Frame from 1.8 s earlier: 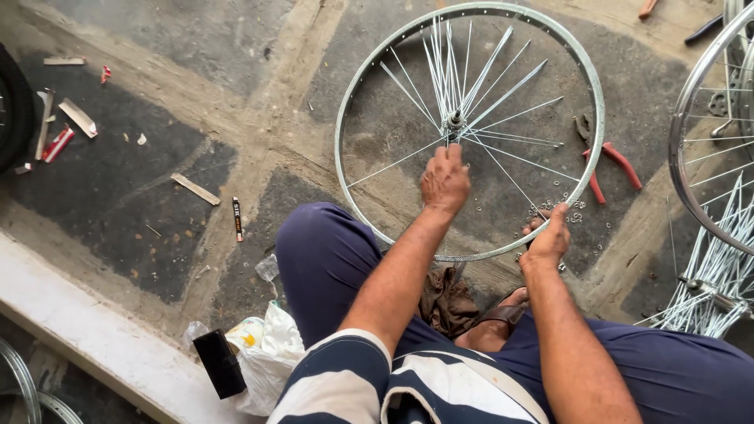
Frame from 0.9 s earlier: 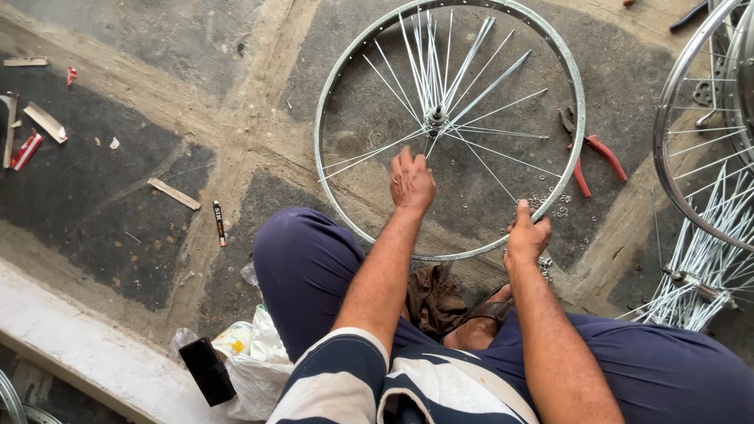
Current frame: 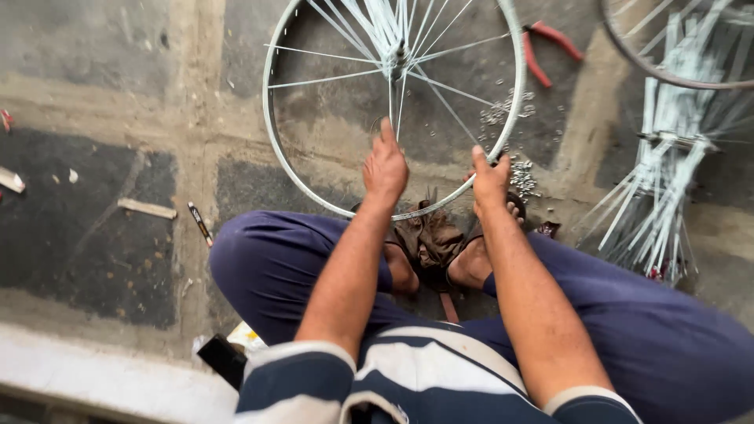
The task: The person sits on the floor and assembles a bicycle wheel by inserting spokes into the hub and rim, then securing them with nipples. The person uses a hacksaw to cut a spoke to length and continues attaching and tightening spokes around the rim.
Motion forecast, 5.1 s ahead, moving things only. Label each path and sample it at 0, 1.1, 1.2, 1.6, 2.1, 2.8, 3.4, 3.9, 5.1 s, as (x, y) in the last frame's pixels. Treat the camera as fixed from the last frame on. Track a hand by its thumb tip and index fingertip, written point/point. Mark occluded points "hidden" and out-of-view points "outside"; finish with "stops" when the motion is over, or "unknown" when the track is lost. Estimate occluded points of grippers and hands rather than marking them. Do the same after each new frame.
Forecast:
silver bicycle wheel with loose spokes: (397, 68) (394, 90) (394, 92) (392, 93) (391, 86) (387, 85) (398, 81) (396, 84) (392, 93)
left hand: (392, 150)/(387, 121) (463, 181)/(463, 187) (465, 184)/(466, 189) (467, 183)/(466, 188) (466, 179)/(469, 181) (477, 167)/(478, 174) (492, 168)/(490, 177) stops
right hand: (478, 148)/(488, 148) (541, 173)/(543, 167) (532, 172)/(531, 167) (530, 172)/(536, 169) (527, 179)/(524, 184) (519, 188)/(519, 179) (504, 188)/(516, 175) (501, 188)/(509, 178) (521, 178)/(510, 189)

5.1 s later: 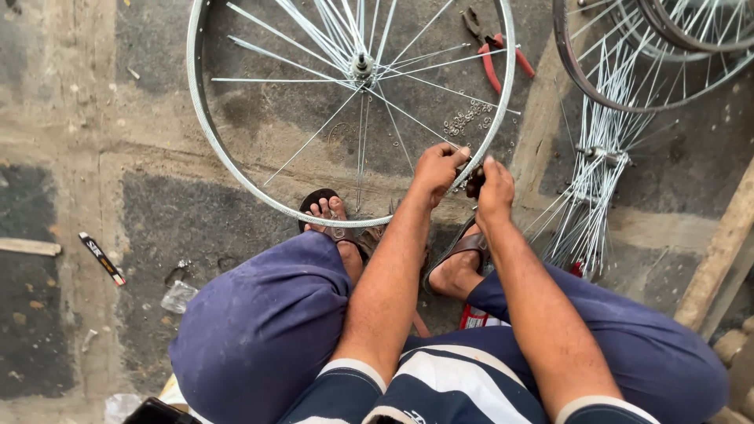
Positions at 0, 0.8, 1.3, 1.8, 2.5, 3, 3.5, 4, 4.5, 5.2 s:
silver bicycle wheel with loose spokes: (358, 71) (363, 72) (359, 71) (359, 75) (368, 77) (373, 75) (374, 78) (374, 67) stops
left hand: (467, 151)/(467, 158) (472, 148)/(470, 158) (472, 148)/(470, 157) (476, 156)/(467, 161) (483, 159)/(480, 161) (488, 157)/(478, 167) (485, 153)/(473, 174) (498, 148)/(499, 146) (495, 155)/(499, 154) (497, 158)/(500, 148)
right hand: (493, 158)/(480, 168) (497, 158)/(488, 160) (488, 164)/(487, 156) (520, 164)/(521, 164) (490, 192)/(490, 191) (506, 187)/(506, 185) (513, 160)/(517, 161) (515, 146)/(513, 145) (508, 163)/(507, 153) (512, 157)/(518, 143)

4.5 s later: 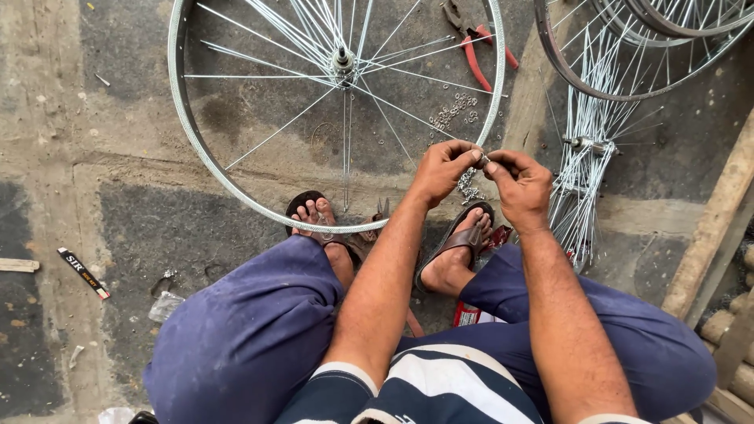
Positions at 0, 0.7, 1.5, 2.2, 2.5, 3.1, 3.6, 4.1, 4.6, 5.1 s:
silver bicycle wheel with loose spokes: (341, 68) (341, 68) (346, 65) (356, 60) (354, 62) (347, 69) (352, 70) stops
left hand: (477, 154)/(481, 152) (479, 158)/(482, 146) (442, 119)/(420, 118) (453, 152)/(445, 150) (456, 154)/(449, 152) (458, 153)/(456, 159) stops
right hand: (489, 163)/(488, 153) (494, 156)/(499, 141) (494, 141)/(498, 133) (507, 118)/(509, 110) (507, 118)/(509, 110) (481, 181)/(486, 172) (477, 181)/(480, 171) (475, 179)/(479, 170) (479, 172)/(475, 175) (489, 160)/(473, 178)

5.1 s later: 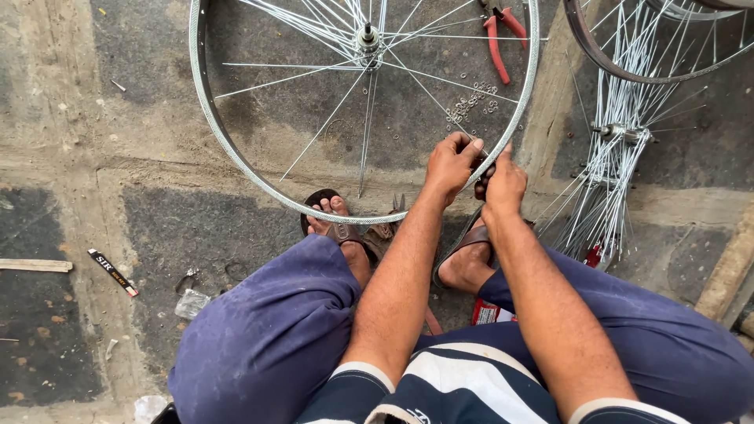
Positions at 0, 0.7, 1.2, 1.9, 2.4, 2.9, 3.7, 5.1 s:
silver bicycle wheel with loose spokes: (366, 49) (365, 45) (365, 42) (373, 35) (380, 37) (382, 40) (381, 42) (388, 48)
left hand: (479, 142)/(477, 151) (480, 141)/(471, 145) (482, 150)/(486, 150) (494, 144)/(481, 148) (499, 160)/(505, 134) (500, 146)/(504, 132) (499, 153)/(504, 132) (454, 90)/(452, 79)
right hand: (510, 149)/(493, 168) (502, 160)/(493, 156) (495, 159)/(501, 156) (509, 157)/(509, 150) (502, 155)/(509, 145) (499, 153)/(506, 144) (498, 154)/(503, 145) (490, 148)/(497, 138)

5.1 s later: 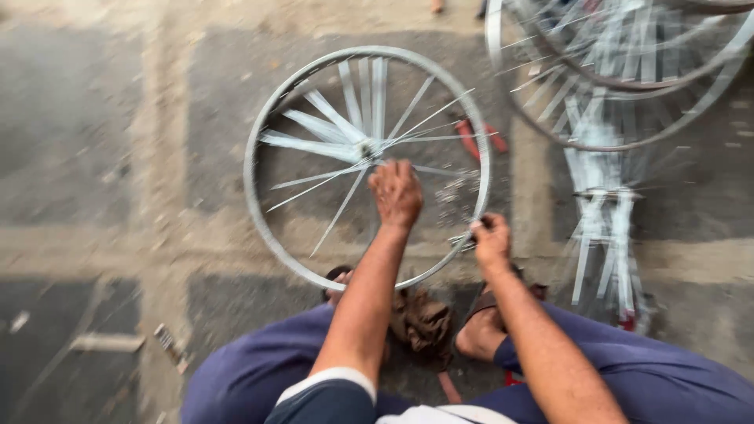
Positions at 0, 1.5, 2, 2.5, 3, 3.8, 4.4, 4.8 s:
silver bicycle wheel with loose spokes: (369, 160) (358, 166) (363, 172) (352, 182) stops
left hand: (413, 179)/(409, 171) (341, 224)/(333, 234) (423, 248)/(414, 249) (433, 246)/(429, 255) (435, 248)/(437, 254) stops
right hand: (474, 224)/(479, 216) (462, 213)/(467, 205) (462, 220)/(469, 208) (487, 236)/(491, 228) (473, 240)/(476, 240) (484, 227)/(482, 245) (480, 241)/(480, 241) (477, 245)/(478, 242)

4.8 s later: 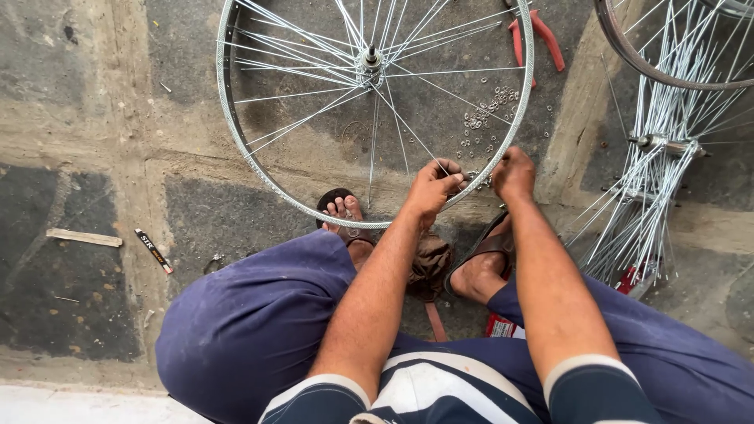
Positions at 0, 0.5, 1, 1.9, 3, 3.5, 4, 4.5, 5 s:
left hand: (459, 175)/(458, 168) (470, 168)/(474, 160) (475, 172)/(476, 162) (480, 151)/(479, 154) (488, 153)/(490, 153) (491, 155)/(483, 159) (495, 160)/(487, 165) stops
right hand: (499, 163)/(502, 160) (480, 171)/(483, 168) (476, 170)/(476, 164) (497, 172)/(511, 158) (501, 168)/(504, 160) (500, 173)/(506, 159) (529, 132)/(531, 126) (518, 123)/(520, 119) (556, 162)/(556, 151)

